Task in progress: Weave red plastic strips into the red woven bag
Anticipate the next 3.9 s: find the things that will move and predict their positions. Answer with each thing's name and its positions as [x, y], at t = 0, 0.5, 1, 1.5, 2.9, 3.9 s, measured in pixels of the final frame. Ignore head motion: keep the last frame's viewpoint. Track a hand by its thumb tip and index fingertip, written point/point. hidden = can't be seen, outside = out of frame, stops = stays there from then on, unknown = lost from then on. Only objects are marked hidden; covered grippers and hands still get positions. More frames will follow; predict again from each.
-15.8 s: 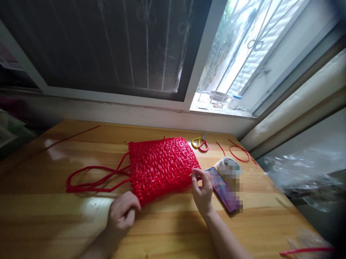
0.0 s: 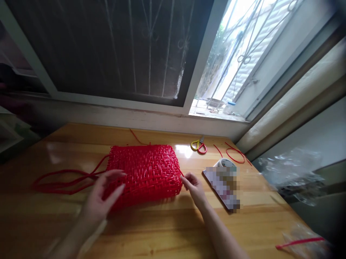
red woven bag: [144, 174] [139, 176] [133, 169] [138, 169] hidden [138, 176]
long red plastic strip: [162, 155] [189, 146] [189, 153] [184, 158] [185, 179] [177, 173]
left hand: [122, 189]/[121, 175] [160, 199]/[172, 175] [158, 184]/[166, 163] [159, 172]/[170, 161] unknown
right hand: [183, 177]/[185, 181] [187, 174]/[190, 178] [181, 179]/[183, 184] [172, 187]/[174, 188] [156, 229]/[152, 225] [184, 238]/[174, 249]

